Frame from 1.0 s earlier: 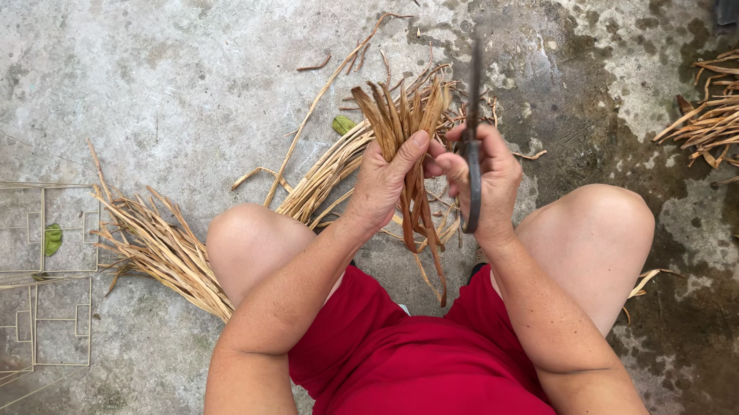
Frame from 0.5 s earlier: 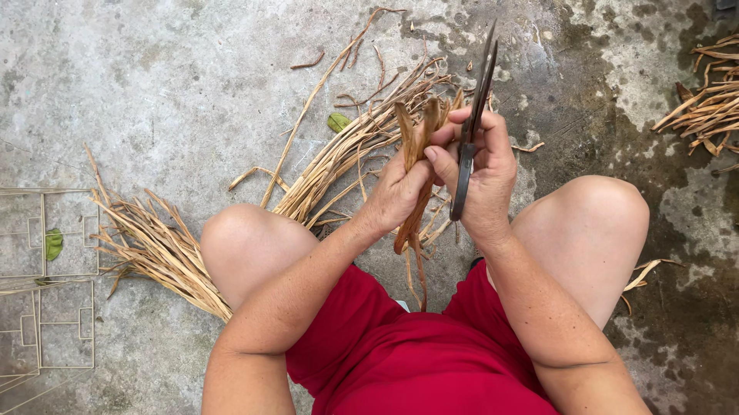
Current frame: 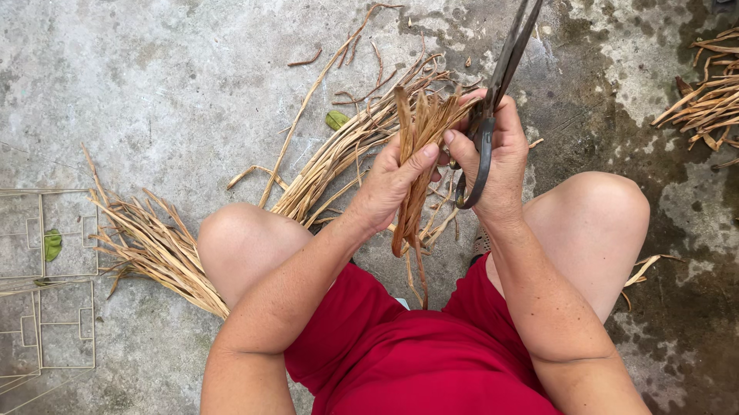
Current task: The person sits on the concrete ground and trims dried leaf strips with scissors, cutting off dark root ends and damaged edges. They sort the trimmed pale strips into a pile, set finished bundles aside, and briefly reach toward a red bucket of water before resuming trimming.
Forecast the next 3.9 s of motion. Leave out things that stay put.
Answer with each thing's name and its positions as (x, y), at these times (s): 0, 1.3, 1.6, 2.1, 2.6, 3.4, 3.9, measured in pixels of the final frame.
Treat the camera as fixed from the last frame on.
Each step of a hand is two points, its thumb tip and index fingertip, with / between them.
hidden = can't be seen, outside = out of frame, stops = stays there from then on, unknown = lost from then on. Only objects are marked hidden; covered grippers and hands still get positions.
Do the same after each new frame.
dark metal scissors: (488, 110) (461, 146) (455, 146) (446, 148) (447, 146) (451, 145) (484, 124)
small bunch of brown dried leaf strips: (418, 159) (355, 140) (360, 140) (371, 140) (368, 140) (355, 139) (365, 136)
left hand: (428, 143)/(442, 131) (380, 124)/(383, 114) (393, 133)/(396, 117) (404, 147)/(406, 138) (399, 147)/(405, 138) (384, 139)/(390, 117) (391, 135)/(398, 113)
right hand: (447, 132)/(468, 104) (435, 172)/(447, 144) (432, 187)/(444, 135) (424, 191)/(441, 141) (426, 193)/(445, 142) (427, 189)/(444, 139) (436, 158)/(457, 127)

